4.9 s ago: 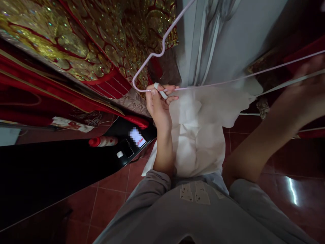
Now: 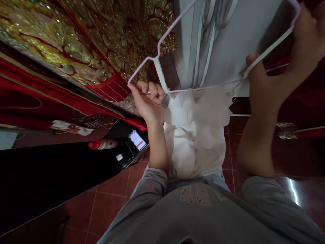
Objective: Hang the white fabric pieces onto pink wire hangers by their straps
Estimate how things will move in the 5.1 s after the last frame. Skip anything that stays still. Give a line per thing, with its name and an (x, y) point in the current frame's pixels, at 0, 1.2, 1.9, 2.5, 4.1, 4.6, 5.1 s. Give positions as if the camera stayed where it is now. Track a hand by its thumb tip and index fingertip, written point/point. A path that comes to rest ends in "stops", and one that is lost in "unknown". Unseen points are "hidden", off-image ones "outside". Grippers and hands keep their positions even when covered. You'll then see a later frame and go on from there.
white garment with straps: hidden (193, 133) (193, 132) (193, 133) (198, 129) (197, 129) (197, 133)
left hand: (114, 84)/(145, 94) (167, 99)/(176, 101) (129, 77)/(146, 64) (152, 87)/(163, 93) (158, 84)/(164, 94) stops

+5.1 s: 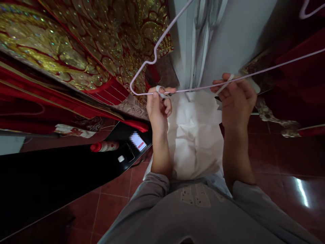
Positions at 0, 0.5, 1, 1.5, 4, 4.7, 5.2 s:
pink wire hanger: (218, 85) (216, 86) (215, 85) (216, 87) (219, 84) (226, 84) (228, 85)
left hand: (154, 85)/(162, 95) (133, 97)/(139, 96) (148, 92)/(143, 86) (163, 72)/(150, 72) (150, 86)/(154, 92) (170, 102)/(174, 103) (115, 90)/(124, 77)
right hand: (229, 81)/(228, 83) (241, 74)/(234, 83) (238, 77)/(229, 83) (239, 76)/(232, 85) unknown

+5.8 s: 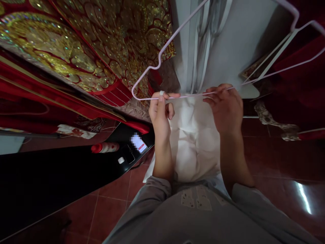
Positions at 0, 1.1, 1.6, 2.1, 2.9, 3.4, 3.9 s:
left hand: (161, 92)/(167, 100) (159, 91)/(166, 99) (157, 90)/(163, 99) (155, 88)/(162, 98) (154, 101)/(157, 99) (148, 102)/(139, 92) (166, 84)/(156, 72)
right hand: (225, 89)/(219, 93) (243, 85)/(247, 87) (262, 78)/(266, 67) (322, 75)/(324, 47) (244, 80)/(234, 88) (240, 80)/(232, 89) (241, 81)/(233, 89)

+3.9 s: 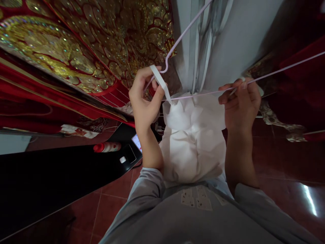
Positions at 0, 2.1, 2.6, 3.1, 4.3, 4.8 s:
pink wire hanger: (218, 91) (211, 89) (210, 91) (214, 90) (224, 86) (226, 89)
left hand: (165, 85)/(156, 72) (151, 90)/(156, 92) (150, 88)/(155, 93) (153, 91)/(156, 94) (162, 103)/(165, 101) (118, 101)/(121, 90)
right hand: (243, 81)/(234, 89) (303, 48)/(318, 33) (271, 44)/(286, 29) unknown

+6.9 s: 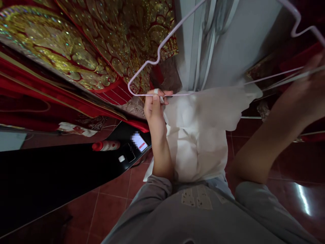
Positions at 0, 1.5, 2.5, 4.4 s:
left hand: (157, 92)/(163, 98) (155, 98)/(149, 90) (173, 75)/(160, 71) (127, 82)/(143, 94)

